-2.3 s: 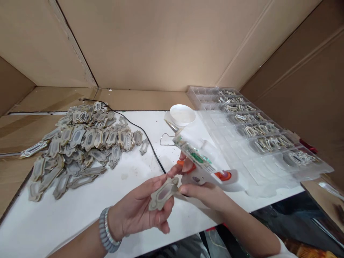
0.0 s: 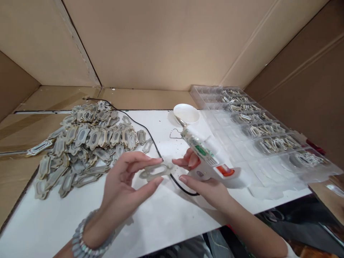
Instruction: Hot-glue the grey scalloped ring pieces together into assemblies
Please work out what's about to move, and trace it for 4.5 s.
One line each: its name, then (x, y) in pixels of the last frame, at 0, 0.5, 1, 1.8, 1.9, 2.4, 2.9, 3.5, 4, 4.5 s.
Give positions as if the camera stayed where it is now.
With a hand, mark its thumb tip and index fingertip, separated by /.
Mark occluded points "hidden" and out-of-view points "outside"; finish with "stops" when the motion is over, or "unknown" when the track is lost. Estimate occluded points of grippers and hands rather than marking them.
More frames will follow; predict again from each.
white hot glue gun: (204, 154) (203, 158) (199, 158) (190, 180) (185, 181) (182, 180) (181, 180) (182, 179) (179, 170) (193, 160)
grey scalloped ring assembly: (156, 171) (167, 175) (167, 180) (132, 148) (134, 150) (136, 150) (135, 149) (135, 150) (133, 147) (80, 154)
left hand: (159, 177)/(147, 161) (171, 182)/(157, 168) (164, 184)/(170, 181) (125, 158)/(131, 159) (130, 162)/(133, 161) (130, 162)/(135, 162) (131, 163)/(135, 162) (130, 162)/(136, 162) (125, 158)/(127, 159) (84, 156)/(73, 148)
right hand: (176, 176)/(185, 166) (172, 179)/(171, 167) (173, 183)/(177, 165) (177, 182)/(180, 183) (176, 183)/(178, 186) (174, 185)/(180, 189) (176, 183)/(182, 189) (177, 183)/(180, 189) (176, 178)/(187, 184) (183, 166)/(195, 175)

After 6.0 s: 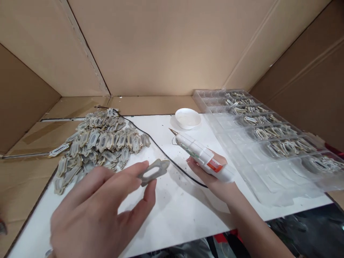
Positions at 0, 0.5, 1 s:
grey scalloped ring assembly: hidden (155, 185) (98, 167)

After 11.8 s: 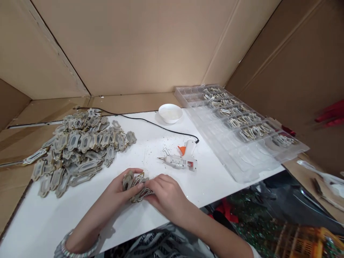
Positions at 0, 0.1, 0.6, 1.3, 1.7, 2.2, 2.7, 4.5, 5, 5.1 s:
bunch of grey scalloped rings: (135, 186) (136, 185) (135, 184) (138, 193) hidden hidden hidden hidden hidden hidden
grey scalloped ring piece: hidden hidden hidden (154, 192) (185, 183) (178, 186) stops
grey scalloped ring piece: hidden hidden hidden hidden (144, 176) (141, 171) (138, 173) stops
grey scalloped ring piece: hidden hidden hidden hidden hidden (125, 210) (119, 209) (137, 199) (138, 197) (138, 196)
left hand: (144, 181)/(141, 173) (143, 178)/(141, 172) (148, 182)/(140, 183) (154, 195)/(148, 196) (143, 176)/(143, 179) (135, 172)/(136, 169) (122, 209)/(128, 203) unknown
right hand: (145, 194)/(145, 189) (149, 193)/(148, 189) (170, 190)/(160, 187) (160, 192)/(156, 188) (196, 186)/(187, 188) (181, 197)/(177, 188) (198, 164)/(191, 159) (179, 99)/(176, 98) (171, 115)/(166, 110) (170, 118)/(166, 112)

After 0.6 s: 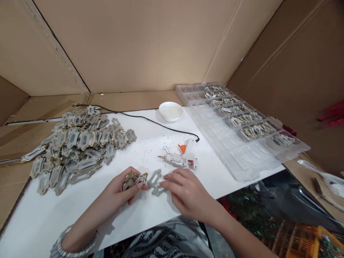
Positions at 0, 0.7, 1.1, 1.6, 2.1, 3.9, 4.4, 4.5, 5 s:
bunch of grey scalloped rings: (134, 182) (137, 191) hidden hidden hidden hidden hidden hidden hidden
grey scalloped ring piece: hidden (153, 191) (184, 182) (178, 184) stops
grey scalloped ring piece: hidden hidden (143, 174) (140, 169) (137, 171) stops
grey scalloped ring piece: hidden hidden hidden (123, 208) (118, 206) (136, 197) (137, 195) stops
left hand: (147, 180)/(139, 181) (153, 193)/(147, 194) (142, 174)/(142, 177) (134, 169)/(135, 167) (121, 207)/(127, 201) unknown
right hand: (169, 188)/(159, 185) (159, 190)/(155, 186) (195, 184)/(186, 186) (180, 196)/(177, 186) (198, 162)/(191, 157) (179, 96)/(176, 96) (171, 113)/(166, 108) (170, 116)/(166, 110) (170, 108)/(170, 110)

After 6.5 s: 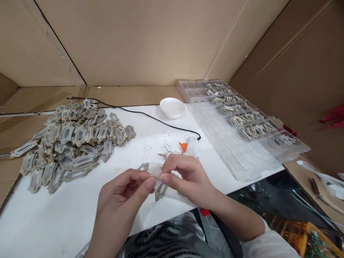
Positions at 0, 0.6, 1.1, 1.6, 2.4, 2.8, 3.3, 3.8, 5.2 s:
grey scalloped ring piece: (137, 191) (137, 191) (137, 191) (137, 191) (137, 192) (136, 192) (137, 192) (137, 198) (138, 185)
small translucent film pieces: (156, 174) (134, 182) (128, 189) (151, 195) hidden hidden hidden hidden hidden
left hand: (154, 177)/(151, 185) (134, 184)/(130, 190) (127, 188)/(124, 191) (147, 203)/(148, 205) (126, 193)/(121, 206) (129, 193)/(121, 203) (132, 189)/(123, 200) (132, 191)/(120, 198) (144, 185)/(152, 181)
right hand: (156, 177)/(162, 187) (169, 183)/(166, 187) (164, 185)/(165, 190) (155, 197)/(152, 193) (157, 177)/(155, 178) (158, 172)/(157, 177) (154, 172)/(157, 178) (154, 196)/(146, 191) (166, 180)/(160, 171)

